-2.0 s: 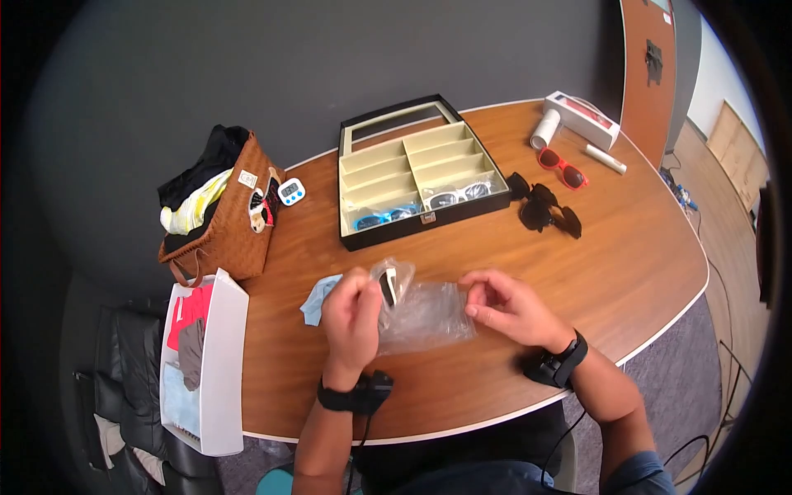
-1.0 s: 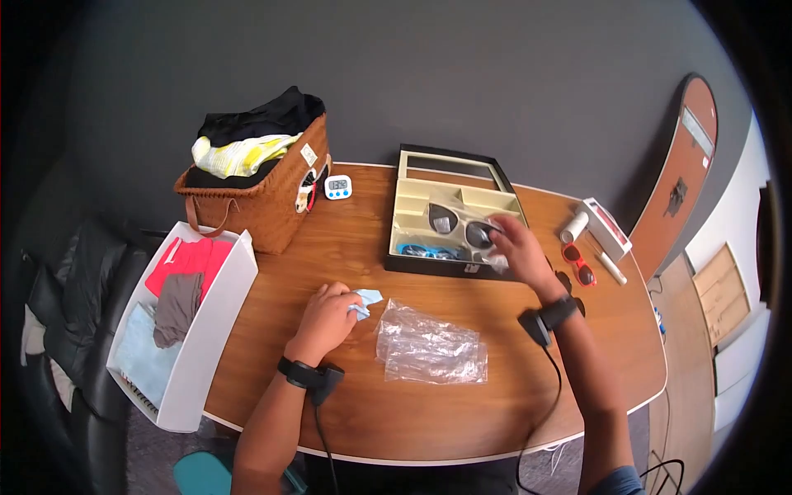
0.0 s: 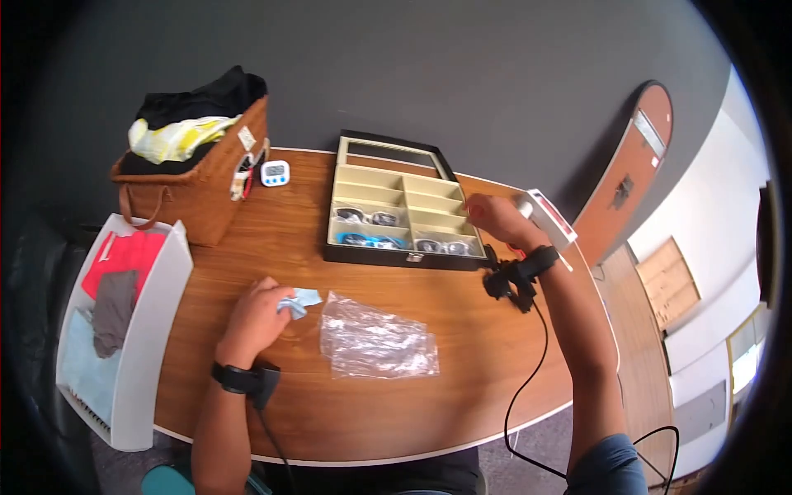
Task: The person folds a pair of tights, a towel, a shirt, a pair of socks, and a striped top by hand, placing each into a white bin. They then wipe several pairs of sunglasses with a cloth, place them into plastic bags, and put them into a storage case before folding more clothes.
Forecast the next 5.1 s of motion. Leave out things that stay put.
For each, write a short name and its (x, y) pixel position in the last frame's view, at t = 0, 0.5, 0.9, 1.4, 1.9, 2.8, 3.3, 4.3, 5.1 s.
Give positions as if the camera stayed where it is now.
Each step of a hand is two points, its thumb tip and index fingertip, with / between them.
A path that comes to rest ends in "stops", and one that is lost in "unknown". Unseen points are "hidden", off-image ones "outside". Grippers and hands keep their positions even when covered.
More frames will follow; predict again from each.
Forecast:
light blue cleaning cloth: (298, 302) (295, 301) (311, 293) (417, 344) (436, 334) (427, 351) (410, 325) (435, 360) (361, 303)
black round-lens sunglasses: (517, 282) (522, 286) (503, 307) (441, 328) (429, 345) (438, 344) (435, 352) (425, 315) (425, 321)
left hand: (287, 308)/(288, 293) (286, 299)/(289, 290) (301, 294)/(306, 284) (425, 341)/(434, 325) (416, 342)/(428, 331) (419, 352)/(427, 344) (405, 328)/(409, 318) (425, 363)/(431, 352) (368, 312)/(368, 302)
right hand: (470, 220)/(467, 212) (520, 289)/(522, 281) (495, 306)/(490, 298) (422, 371)/(422, 327) (433, 337)/(415, 354) (444, 313)/(416, 326) (440, 325)/(409, 349) (455, 303)/(421, 317) (445, 317)/(426, 335)

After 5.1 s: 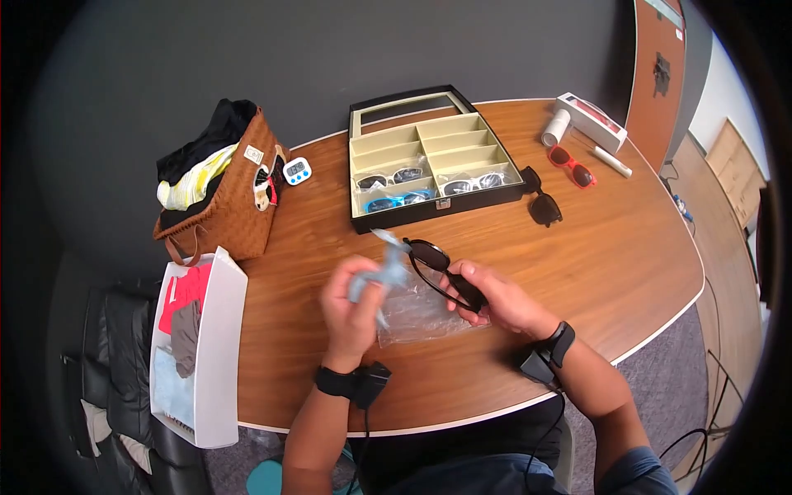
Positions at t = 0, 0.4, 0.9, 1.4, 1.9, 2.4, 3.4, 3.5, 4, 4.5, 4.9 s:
light blue cleaning cloth: (384, 269) (391, 268) (436, 270) (359, 253) (348, 254) (348, 254) (348, 254) (348, 254) (348, 254) (348, 254) (341, 254)
black round-lens sunglasses: (448, 272) (450, 263) (422, 284) (431, 278) (511, 256) (525, 261) (500, 307) (495, 303) (443, 270) (447, 308) (470, 137)
clear plastic bag: hidden hidden hidden hidden (428, 300) (411, 308) (423, 304) (428, 301) (443, 270) (438, 306) (468, 141)
left hand: (377, 278)/(375, 268) (390, 272)/(387, 262) (440, 300)/(443, 286) (355, 264)/(350, 248) (463, 308)/(457, 304) (482, 309)/(461, 313) (487, 313)/(475, 317) (485, 307)/(474, 313) (431, 261)/(421, 285) (524, 341)/(519, 338) (338, 269)/(335, 255)
right hand: (464, 264)/(452, 288) (444, 302)/(447, 265) (444, 315)/(447, 278) (446, 315)/(452, 276) (525, 292)/(527, 253) (540, 298)/(540, 259) (518, 332)/(513, 285) (516, 328)/(510, 275) (522, 300)/(515, 261) (497, 286)/(470, 296) (482, 146)/(478, 135)

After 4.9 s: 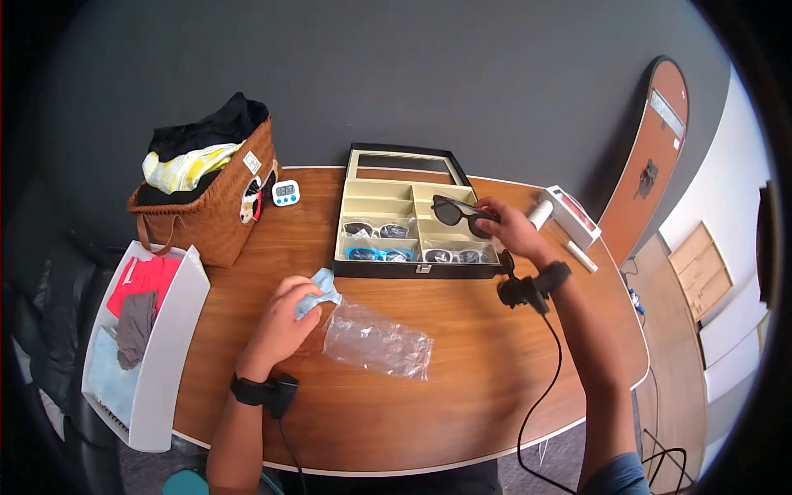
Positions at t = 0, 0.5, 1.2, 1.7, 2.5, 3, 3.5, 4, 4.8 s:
light blue cleaning cloth: (318, 292) (322, 290) (322, 290) (310, 296) (347, 298) (441, 335) (407, 344) (377, 332) (396, 352)
black round-lens sunglasses: (467, 214) (446, 231) stops
clear plastic bag: (464, 217) (444, 230) (446, 233) (454, 232) stops
red-framed sunglasses: hidden hidden hidden (541, 254) (426, 351) (453, 354) (451, 366) (432, 345) (448, 362)
left hand: (317, 309)/(316, 293) (316, 317)/(315, 305) (314, 315)/(314, 306) (311, 320)/(311, 301) (344, 317)/(342, 306) (450, 378)/(457, 365) (410, 339)/(414, 330) (379, 321)/(386, 314) (408, 341)/(408, 329)
right hand: (477, 226)/(475, 213) (454, 226)/(450, 222) (464, 236)/(467, 228) (534, 247)/(543, 234) (417, 372)/(417, 361) (457, 345)/(438, 341) (447, 369)/(437, 348) (434, 354)/(434, 358) (447, 361)/(434, 387)

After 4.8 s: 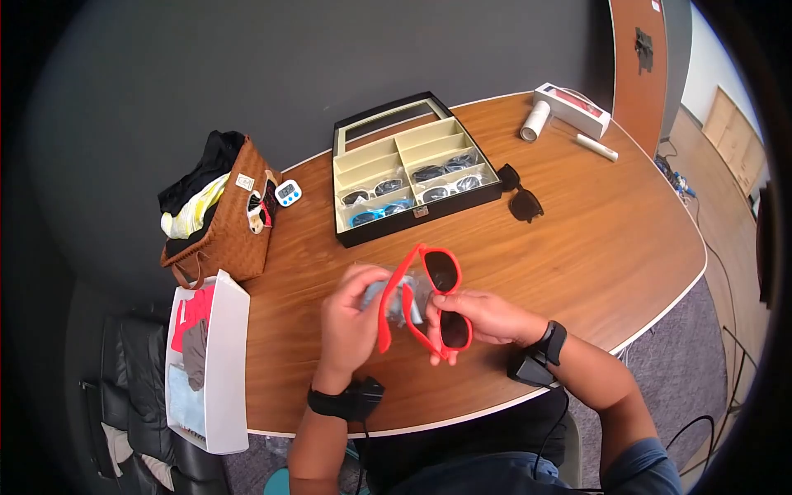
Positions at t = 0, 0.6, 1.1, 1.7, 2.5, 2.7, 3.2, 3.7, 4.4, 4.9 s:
light blue cleaning cloth: (394, 301) (463, 312) (337, 271) (310, 279) stops
red-framed sunglasses: (445, 298) (456, 289) (452, 261) (440, 273) (458, 258) (456, 282) (459, 284) (400, 274) (408, 248) (356, 175)
clear plastic bag: (384, 297) (384, 297) (384, 297) (384, 297) (383, 289) (378, 288) (377, 287) (399, 273) (405, 251) (355, 174)
left hand: (389, 287)/(387, 276) (445, 313)/(450, 301) (337, 284)/(331, 270) (397, 284)/(404, 298) (428, 301)/(417, 306) (417, 293)/(415, 298) (419, 291)/(414, 294) (381, 273)/(383, 281) (354, 286)/(354, 276) (307, 294)/(310, 281)
right hand: (439, 298)/(435, 328) (456, 270)/(428, 319) (456, 253)/(437, 287) (448, 266)/(430, 299) (466, 291)/(472, 266) (472, 311)/(473, 283) (476, 313)/(476, 284) (447, 296)/(440, 259) (435, 244)/(426, 240) (366, 169)/(365, 168)

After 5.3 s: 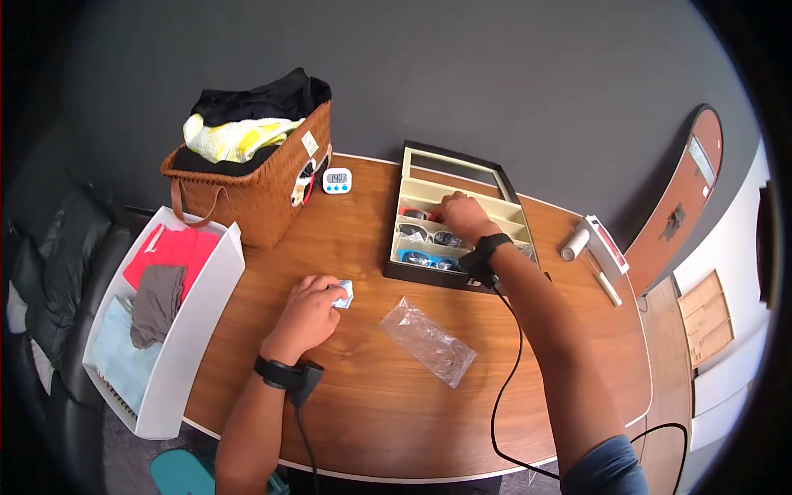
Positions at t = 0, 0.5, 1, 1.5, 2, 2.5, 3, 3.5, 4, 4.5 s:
light blue cleaning cloth: (343, 295) (335, 289) (344, 275) (469, 327) (476, 330) (454, 325) (494, 356) (490, 358) (395, 284) (366, 271)
clear plastic bag: (421, 214) (437, 215) stops
black square-lens sunglasses: (549, 301) (549, 301) (562, 318) (481, 365) (504, 351) (509, 352) (490, 387) (517, 370) (495, 353) (487, 362)
left hand: (330, 309)/(342, 296) (326, 300)/(331, 293) (344, 291)/(347, 282) (473, 357)/(479, 346) (471, 347)/(476, 337) (461, 337)/(469, 324) (490, 361)/(495, 352) (491, 383)/(497, 373) (408, 311)/(405, 299) (463, 364)/(451, 373)
right hand: (444, 215)/(438, 214) (560, 238)/(566, 232) (561, 322)/(557, 326) (488, 358)/(474, 362) (506, 350)/(498, 348) (495, 353)/(490, 357) (479, 384)/(462, 407) (508, 370)/(480, 382) (504, 350)/(481, 369) (500, 361)/(472, 379)

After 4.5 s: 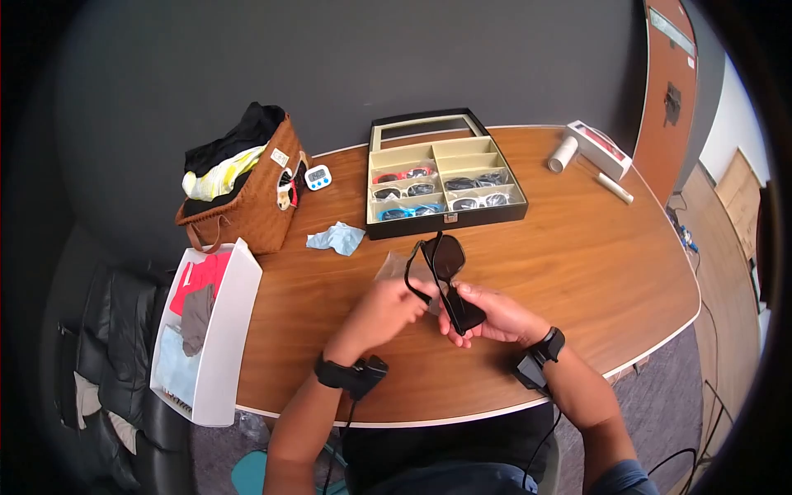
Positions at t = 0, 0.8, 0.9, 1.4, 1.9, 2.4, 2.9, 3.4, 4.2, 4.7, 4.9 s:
black square-lens sunglasses: (452, 283) (477, 245) (475, 248) (465, 255) (463, 275) (460, 298) (455, 304) (454, 297) (455, 312) stops
clear plastic bag: (405, 273) (419, 278) (415, 278) (398, 279) (381, 268) (385, 268) (383, 269) (375, 281) stops
left hand: (427, 290)/(423, 303) (452, 308)/(436, 306) (445, 308)/(432, 308) (435, 310)/(424, 295) (418, 299)/(401, 292) (412, 298)/(400, 298) (404, 295)/(398, 297) (407, 299)/(403, 300) (413, 306)/(400, 301) (413, 312)/(399, 309) (408, 308)/(396, 309)
right hand: (463, 280)/(444, 304) (485, 255)/(473, 250) (483, 259)/(472, 252) (464, 290)/(463, 259) (465, 313)/(470, 273) (471, 327)/(468, 290) (469, 332)/(462, 297) (467, 327)/(461, 291) (472, 335)/(461, 302) stops

